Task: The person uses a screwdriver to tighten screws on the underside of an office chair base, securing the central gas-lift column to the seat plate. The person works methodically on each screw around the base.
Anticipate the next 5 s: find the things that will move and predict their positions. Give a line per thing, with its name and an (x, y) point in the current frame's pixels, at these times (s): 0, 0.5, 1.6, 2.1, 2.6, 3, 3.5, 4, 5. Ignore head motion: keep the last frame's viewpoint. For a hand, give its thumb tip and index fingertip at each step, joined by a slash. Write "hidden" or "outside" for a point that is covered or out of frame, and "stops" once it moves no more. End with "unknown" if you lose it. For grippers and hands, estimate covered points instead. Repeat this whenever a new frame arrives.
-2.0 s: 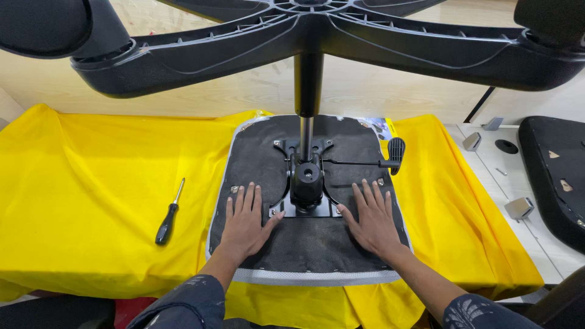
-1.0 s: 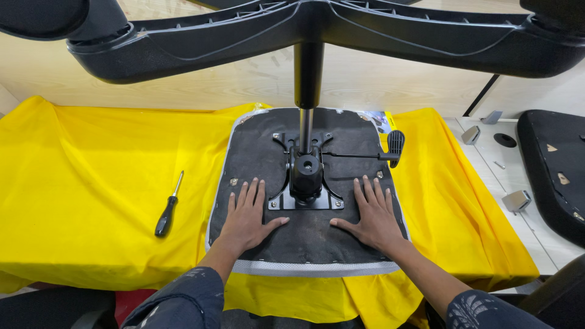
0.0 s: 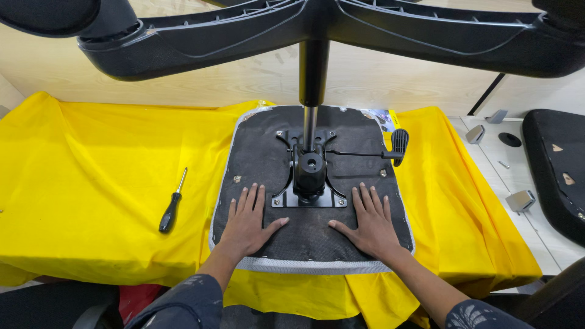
black-handled screwdriver: (174, 201) (174, 201) (227, 190) (330, 207) (378, 196) (364, 174) (360, 171) (351, 168) (336, 163)
left hand: (285, 220)/(259, 186) (303, 222)/(281, 195) (232, 202)/(223, 205) (322, 229)/(320, 228) (320, 218)/(320, 215) (325, 230)/(323, 203) (325, 229)/(324, 202) (341, 195)/(341, 184) (336, 201)/(332, 199)
right hand: (331, 225)/(357, 189) (354, 227)/(372, 205) (334, 222)/(353, 202) (327, 238)/(311, 211) (359, 199)/(366, 197) (352, 182)/(363, 179) (347, 179)/(359, 175) (345, 180)/(356, 171) (330, 173)/(341, 149)

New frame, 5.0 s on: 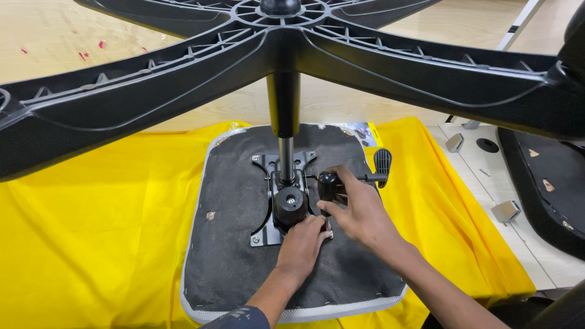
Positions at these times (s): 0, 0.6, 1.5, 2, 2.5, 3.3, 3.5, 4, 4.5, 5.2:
black-handled screwdriver: (327, 197) (333, 202) (341, 197) (349, 201) (348, 198) (347, 203) (346, 202) (348, 204) stops
left hand: (330, 233)/(324, 229) (331, 229)/(326, 227) (335, 229)/(324, 228) (342, 221)/(336, 218) (341, 219)/(329, 217) (303, 252)/(289, 236) stops
right hand: (320, 206)/(331, 177) (326, 192)/(341, 170) (345, 184)/(348, 162) (346, 191)/(344, 168) (339, 185)/(365, 177) (343, 178)/(368, 175) (347, 186)/(352, 181) (349, 170)/(356, 170) (344, 176)/(361, 182) (346, 184)/(356, 181)

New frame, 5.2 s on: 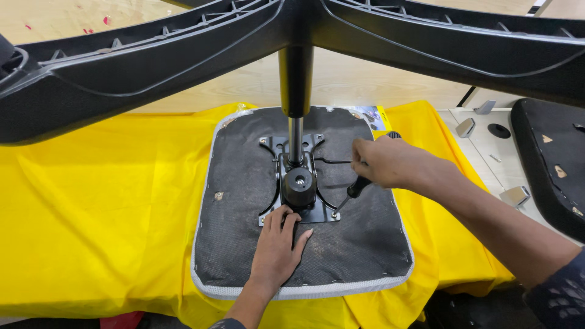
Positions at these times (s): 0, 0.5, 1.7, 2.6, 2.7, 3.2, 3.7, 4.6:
right hand: (353, 165)/(363, 162) (336, 186)/(359, 168) (363, 177)/(342, 151) (352, 161)/(364, 157) (356, 157)/(367, 159) (341, 163)/(356, 163) (347, 197)/(329, 175) (354, 181)/(352, 151)

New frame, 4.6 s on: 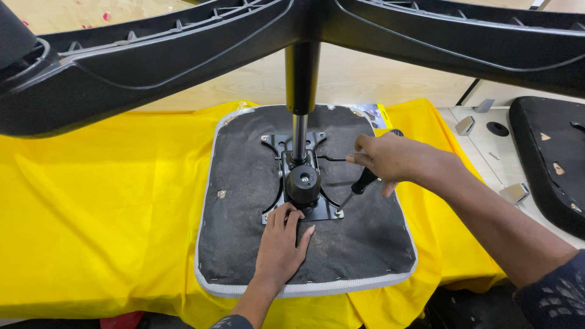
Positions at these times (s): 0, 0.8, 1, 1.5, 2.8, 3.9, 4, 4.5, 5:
right hand: (359, 179)/(357, 149) (346, 164)/(344, 157) (348, 177)/(327, 158) (358, 176)/(371, 168) (342, 165)/(349, 144) (355, 175)/(346, 151) (346, 169)/(357, 151) (356, 173)/(348, 156) (363, 163)/(368, 160)

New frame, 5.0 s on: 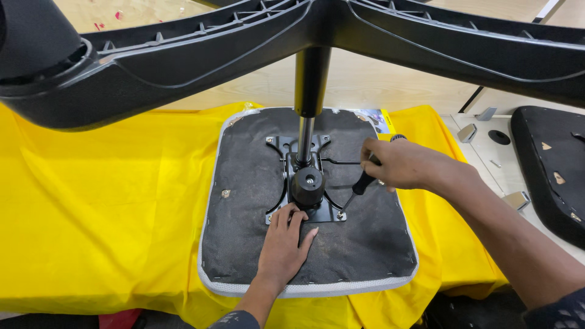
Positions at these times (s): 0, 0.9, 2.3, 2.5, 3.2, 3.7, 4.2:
left hand: (315, 233)/(304, 217) (319, 250)/(306, 215) (322, 243)/(305, 216) stops
right hand: (368, 167)/(372, 164) (357, 199)/(355, 171) (366, 172)/(380, 151) (369, 170)/(372, 158) (367, 184)/(366, 159) (363, 181)/(349, 163) (373, 177)/(360, 157)

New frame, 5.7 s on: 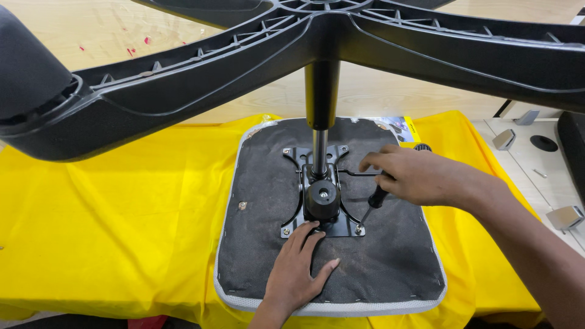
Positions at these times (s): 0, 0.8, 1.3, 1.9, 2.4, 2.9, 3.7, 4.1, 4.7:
right hand: (369, 178)/(357, 165) (381, 192)/(369, 167) (361, 163)/(363, 152) (367, 188)/(372, 163) (361, 186)/(366, 163) (368, 191)/(360, 156) (377, 184)/(383, 173) (371, 187)/(380, 167) (377, 185)/(386, 171)

